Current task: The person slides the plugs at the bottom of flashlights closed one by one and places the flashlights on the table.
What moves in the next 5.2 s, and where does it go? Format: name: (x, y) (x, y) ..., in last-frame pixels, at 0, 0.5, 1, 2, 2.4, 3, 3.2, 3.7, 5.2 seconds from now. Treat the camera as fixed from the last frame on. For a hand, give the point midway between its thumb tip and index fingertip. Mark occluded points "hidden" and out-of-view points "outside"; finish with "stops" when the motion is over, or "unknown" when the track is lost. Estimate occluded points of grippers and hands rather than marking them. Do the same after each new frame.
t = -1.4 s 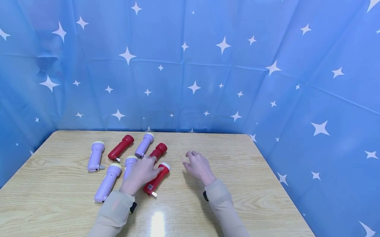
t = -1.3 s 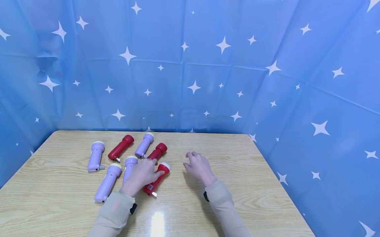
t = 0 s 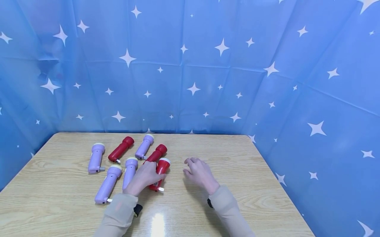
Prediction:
red flashlight with white rim: (159, 174) (161, 166) (162, 161) (163, 160) stops
left hand: (167, 174) (167, 165) (167, 160) stops
right hand: (189, 167) (185, 169) (180, 173) (174, 175) (175, 174) (176, 173) stops

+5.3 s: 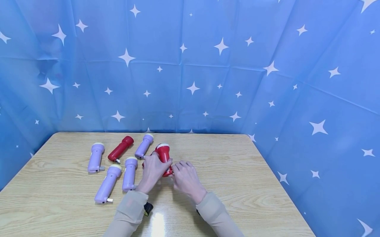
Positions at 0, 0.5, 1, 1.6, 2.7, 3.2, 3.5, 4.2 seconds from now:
red flashlight with white rim: (165, 160) (165, 160) (166, 160) (166, 160) (169, 161) (183, 160) (198, 162) (209, 165)
left hand: (169, 160) (170, 160) (170, 161) (171, 161) (173, 161) (190, 160) (204, 161) (216, 164)
right hand: (178, 173) (177, 172) (177, 172) (176, 172) (177, 172) (207, 159) (221, 156) (227, 158)

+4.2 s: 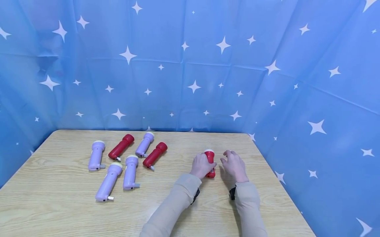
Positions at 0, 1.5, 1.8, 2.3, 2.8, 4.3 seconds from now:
left hand: (216, 163) (182, 149) (167, 147) (159, 154) (159, 155) (164, 151)
right hand: (228, 157) (217, 159) (216, 161) (215, 164) (215, 164) (213, 158)

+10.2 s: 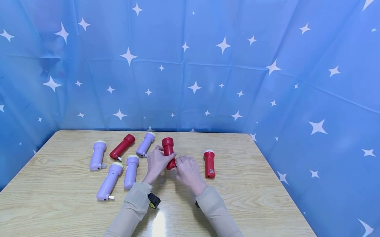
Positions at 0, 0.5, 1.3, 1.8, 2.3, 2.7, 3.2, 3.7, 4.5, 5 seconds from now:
dark red flashlight: (169, 153) (169, 153) (171, 156) (175, 157) (188, 161) (194, 163) (199, 162) stops
left hand: (174, 153) (174, 152) (175, 155) (181, 157) (194, 161) (201, 162) (204, 160) (197, 160) (164, 154) (143, 160)
right hand: (179, 165) (179, 165) (180, 166) (204, 159) (212, 162) (212, 162) (212, 162) (208, 158) (203, 159) (203, 160)

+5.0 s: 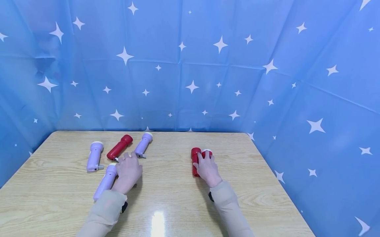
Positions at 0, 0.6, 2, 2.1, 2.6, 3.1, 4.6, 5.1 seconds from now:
lavender flashlight: (128, 173) (128, 172) (139, 167) (141, 166) (151, 160) (155, 157) (159, 157) (159, 158)
left hand: (141, 160) (131, 164) (143, 163) (146, 163) (155, 155) (160, 153) stops
right hand: (201, 159) (202, 159) (201, 160) (199, 160) (186, 157) (173, 162) (169, 167) (170, 167)

